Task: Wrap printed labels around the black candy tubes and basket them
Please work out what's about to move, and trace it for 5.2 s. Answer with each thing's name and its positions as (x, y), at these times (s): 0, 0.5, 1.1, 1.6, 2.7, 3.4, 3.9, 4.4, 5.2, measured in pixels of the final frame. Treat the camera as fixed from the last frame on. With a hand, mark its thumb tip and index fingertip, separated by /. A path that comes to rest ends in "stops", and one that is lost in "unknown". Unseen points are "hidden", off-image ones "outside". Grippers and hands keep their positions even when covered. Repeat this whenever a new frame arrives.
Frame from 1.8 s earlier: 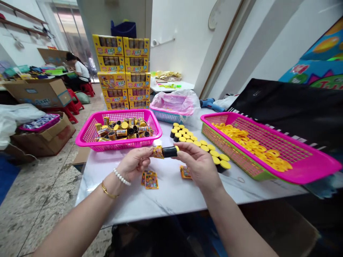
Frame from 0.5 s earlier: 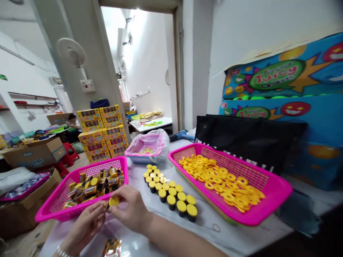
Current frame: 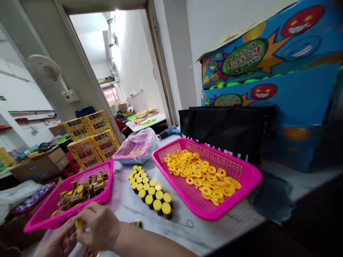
black tube with yellow cap: (80, 223) (81, 210) (79, 208) (84, 206) (89, 208) hidden hidden hidden hidden
right hand: (76, 233)/(75, 224) (82, 215)/(75, 207) (81, 212)/(86, 206) (84, 211)/(88, 203) (86, 205)/(90, 199) (143, 238)/(141, 235) outside outside outside

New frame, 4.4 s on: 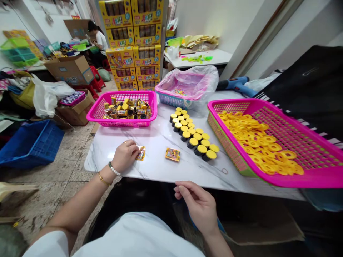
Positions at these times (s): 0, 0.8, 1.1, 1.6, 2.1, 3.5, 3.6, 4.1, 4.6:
yellow printed label sleeve: hidden (142, 147) (141, 149) (140, 144) (159, 157) (164, 163) (163, 166) (161, 166) (167, 153)
left hand: (140, 150)/(139, 153) (139, 144)/(138, 147) (138, 145)/(138, 147) (135, 142)/(136, 142) (152, 154)/(154, 153) (159, 165)/(159, 166) (157, 167)/(159, 169) (160, 162)/(156, 167) (164, 152)/(160, 152)
right hand: (179, 188)/(175, 186) (167, 172)/(162, 173) (145, 165)/(142, 159) (153, 153)/(149, 150) (162, 157)/(162, 156) (163, 164)/(161, 168) (165, 164)/(163, 168) (189, 164)/(188, 162) (207, 158)/(215, 151)

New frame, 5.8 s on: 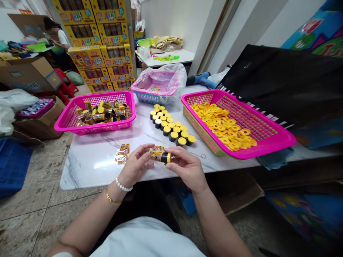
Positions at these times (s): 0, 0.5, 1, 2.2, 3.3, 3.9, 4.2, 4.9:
yellow printed label sleeve: hidden hidden hidden (124, 151) (152, 163) (146, 167) (143, 166) (115, 161)
left hand: (153, 153)/(155, 147) (162, 161)/(161, 152) (159, 155)/(156, 156) (122, 155)/(123, 152) (141, 166)/(142, 170) (144, 166)/(143, 169) (141, 169)/(140, 170) (114, 157)/(111, 161)
right hand: (164, 164)/(164, 151) (166, 163)/(165, 154) (160, 165)/(158, 150) (170, 164)/(167, 162) (152, 155)/(150, 164) (146, 164)/(145, 167) (144, 165)/(141, 164) unknown

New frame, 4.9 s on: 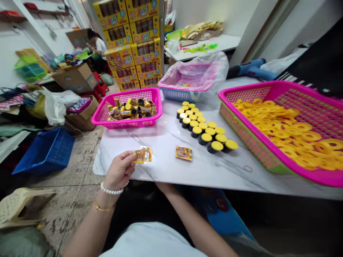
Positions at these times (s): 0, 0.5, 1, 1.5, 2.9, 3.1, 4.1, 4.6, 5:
black tube with yellow cap: (215, 147) (215, 147) (215, 147) (215, 147) (215, 147) (216, 145) (176, 154) (177, 157) (162, 160)
yellow printed label sleeve: (139, 156) (135, 140) (145, 152) (163, 162) (165, 168) (158, 159) (163, 153) (167, 153) (158, 159)
left hand: (138, 152)/(135, 156) (129, 144)/(133, 146) (144, 149)/(143, 152) (160, 160)/(157, 164) (162, 164)/(160, 166) (157, 157)/(154, 160) (162, 151)/(161, 154) (164, 149)/(164, 155) (169, 163)/(168, 155)

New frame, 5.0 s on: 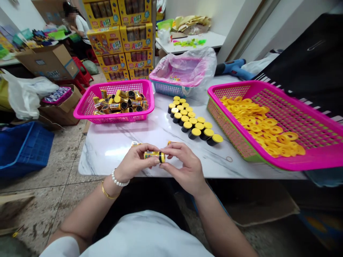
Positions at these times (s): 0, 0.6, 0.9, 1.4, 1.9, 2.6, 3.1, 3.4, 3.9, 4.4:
black tube with yellow cap: (155, 156) (160, 156) (164, 161) (162, 154) (166, 154) hidden hidden hidden hidden hidden
yellow printed label sleeve: (152, 156) (158, 155) (162, 160) (160, 153) (164, 154) hidden hidden hidden hidden hidden
black tube with yellow cap: (215, 140) (215, 140) (215, 140) (215, 140) (215, 140) (213, 140) (198, 150) (195, 148) stops
yellow printed label sleeve: hidden hidden hidden hidden hidden (137, 149) (139, 150) (146, 147) (164, 160) (161, 159)
left hand: (163, 159)/(161, 151) (163, 161)/(162, 152) (165, 169)/(170, 157) (164, 160)/(161, 153) (167, 145)/(166, 155) (124, 91)/(122, 98) (137, 148)/(137, 151) (144, 151)/(145, 150) (151, 160)/(153, 165) (163, 164)/(161, 164)
right hand: (162, 162)/(162, 151) (166, 162)/(166, 152) (166, 168)/(167, 159) (163, 160)/(164, 156) (170, 159)/(170, 153) (203, 141)/(210, 133) (197, 148)/(199, 144) (182, 158)/(185, 150) (170, 153)/(162, 164) (163, 159)/(162, 172)

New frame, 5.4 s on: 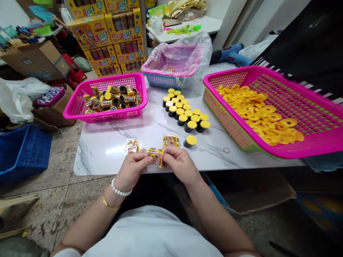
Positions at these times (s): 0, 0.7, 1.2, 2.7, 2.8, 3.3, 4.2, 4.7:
black tube with yellow cap: (190, 141) (190, 141) (190, 142) (163, 151) (162, 152) (168, 155) (156, 156) (158, 157)
yellow printed label sleeve: (155, 157) (155, 156) (151, 154) (150, 151) (150, 150) (158, 151) (154, 154) (156, 156)
left hand: (155, 157)/(151, 166) (155, 157)/(153, 157) (150, 154)/(148, 160) (147, 144)/(144, 152) (149, 144)/(145, 152) (147, 148)/(147, 149) (159, 160)/(158, 149) (157, 152)/(156, 152)
right hand: (158, 154)/(160, 159) (160, 154)/(158, 159) (186, 144)/(188, 137) (164, 150)/(167, 146) (164, 150)/(167, 148) (164, 160)/(172, 151) (161, 161)/(164, 154) (162, 164)/(160, 150)

